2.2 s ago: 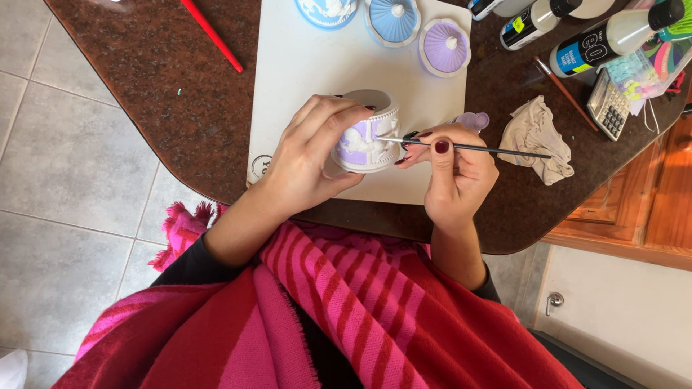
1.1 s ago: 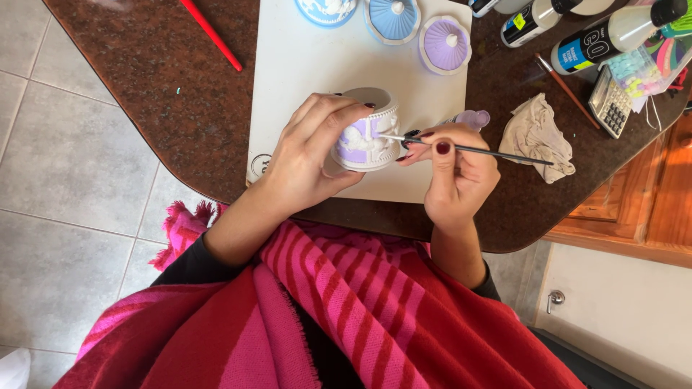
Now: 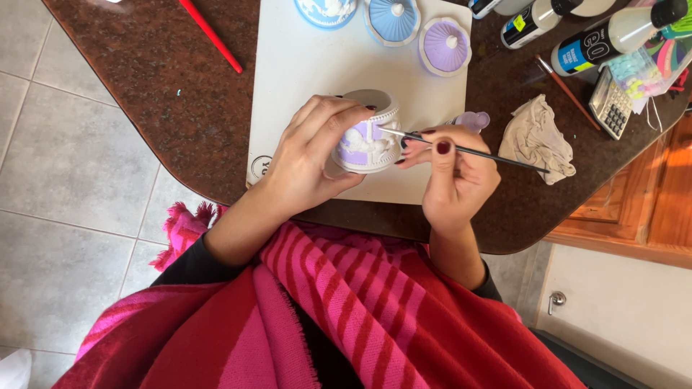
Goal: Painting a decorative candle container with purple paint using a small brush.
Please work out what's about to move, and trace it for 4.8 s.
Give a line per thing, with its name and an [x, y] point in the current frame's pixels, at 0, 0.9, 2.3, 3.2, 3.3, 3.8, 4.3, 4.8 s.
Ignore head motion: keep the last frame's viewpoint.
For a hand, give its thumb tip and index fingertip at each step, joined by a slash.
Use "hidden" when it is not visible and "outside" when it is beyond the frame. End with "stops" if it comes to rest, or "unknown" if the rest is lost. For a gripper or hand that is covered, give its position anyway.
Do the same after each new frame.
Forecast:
thin black paintbrush: [464, 149] [465, 148] [588, 109] [605, 107] [566, 110] [468, 97] [473, 102] [477, 104]
right hand: [448, 141]/[436, 134] [450, 140]/[438, 132] [546, 101]/[542, 108] [600, 96]/[583, 105] [569, 101]/[551, 99] [420, 114]/[418, 118] stops

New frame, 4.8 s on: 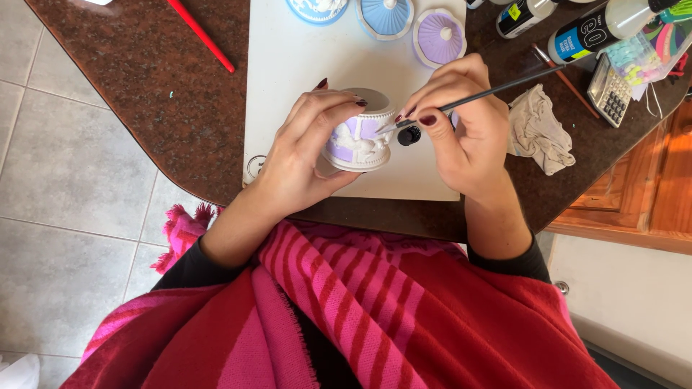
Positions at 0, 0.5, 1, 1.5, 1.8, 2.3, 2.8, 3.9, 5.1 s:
thin black paintbrush: [471, 98] [456, 102] [459, 101] [462, 100] [462, 100] [461, 100] [476, 97] [510, 111] [580, 114]
right hand: [416, 112]/[418, 115] [404, 116]/[407, 119] [410, 114]/[412, 117] [410, 115]/[414, 119] [412, 115]/[413, 118] [408, 116]/[413, 120] [420, 112]/[421, 115] [506, 114]/[490, 103] [588, 114]/[576, 108]

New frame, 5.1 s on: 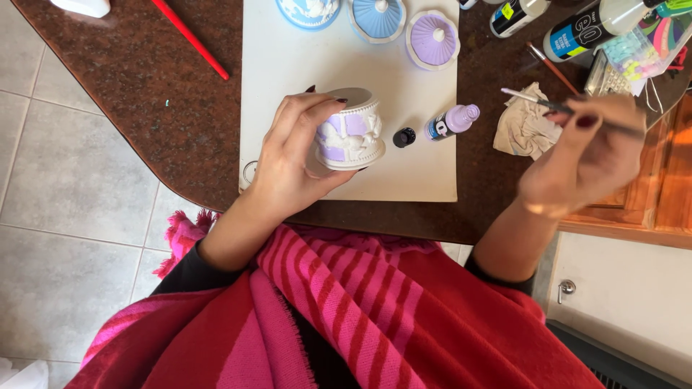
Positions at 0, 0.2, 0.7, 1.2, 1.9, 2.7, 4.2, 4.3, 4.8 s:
thin black paintbrush: [570, 111] [462, 161] [406, 171] [401, 170] [401, 171] [408, 164] [414, 161] [417, 160] [427, 157]
left hand: [352, 165]/[339, 105] [355, 158]/[331, 105] [361, 156]/[328, 106] [363, 156]/[330, 108] [362, 157]/[330, 106] [360, 157]/[330, 106] [354, 157]/[332, 108] stops
right hand: [578, 111]/[566, 105] [463, 162]/[455, 146] [396, 162]/[406, 159] [389, 160]/[398, 157] [389, 162]/[398, 157] [399, 156]/[406, 150] [403, 153]/[408, 148] [405, 152]/[410, 146] [419, 154]/[425, 148]

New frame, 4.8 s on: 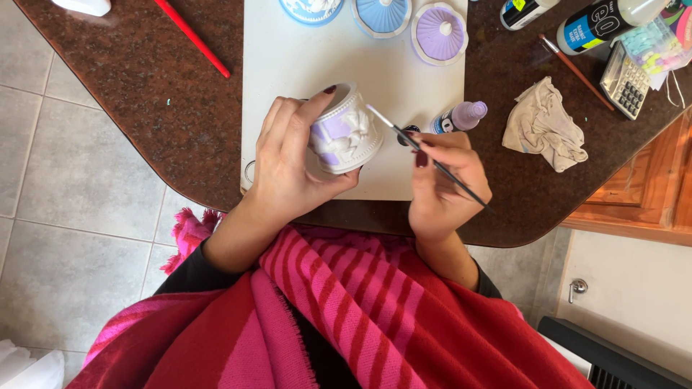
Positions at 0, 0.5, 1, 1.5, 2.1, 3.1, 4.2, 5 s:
thin black paintbrush: [427, 156] [408, 173] [406, 173] [407, 172] [416, 166] [599, 109] [558, 97] [418, 197]
left hand: [350, 159]/[327, 94] [348, 165]/[329, 110] [349, 164]/[330, 110] [349, 166]/[331, 111] [350, 166]/[332, 111] [356, 165]/[344, 102] [354, 169]/[341, 112] [353, 168]/[341, 114]
right hand: [419, 152]/[425, 146] [395, 164]/[406, 162] [391, 161]/[400, 161] [393, 164]/[402, 161] [404, 156]/[411, 153] [612, 104]/[610, 94] [570, 91]/[561, 82] [405, 180]/[399, 167]

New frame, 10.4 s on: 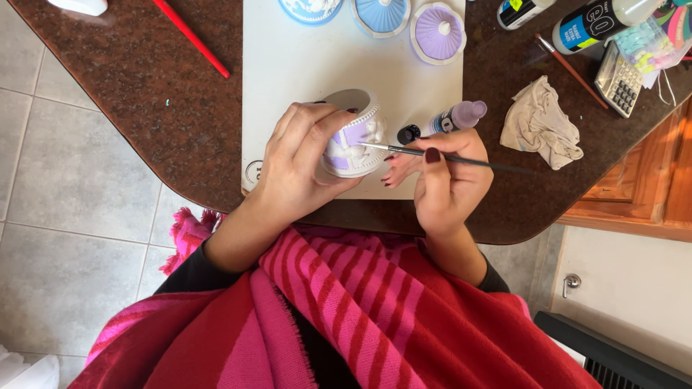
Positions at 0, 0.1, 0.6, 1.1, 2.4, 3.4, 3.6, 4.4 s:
white and purple embossed candle container: [351, 134] [351, 135] [351, 134] [352, 135] [352, 136] [348, 133] [347, 128] [368, 143]
thin black paintbrush: [446, 158] [443, 155] [448, 153] [454, 151] [452, 110] [493, 118] [455, 144] [463, 132]
left hand: [356, 169]/[349, 113] [356, 168]/[348, 115] [357, 168]/[349, 114] [358, 169]/[350, 115] [356, 173]/[354, 119] [351, 170]/[343, 105] [358, 158]/[326, 108] [320, 156]/[346, 134]
right hand: [435, 152]/[428, 145] [432, 149]/[424, 142] [437, 144]/[429, 139] [443, 143]/[434, 140] [421, 122]/[417, 122] [485, 121]/[479, 112] [447, 158]/[440, 133] [423, 160]/[445, 62]

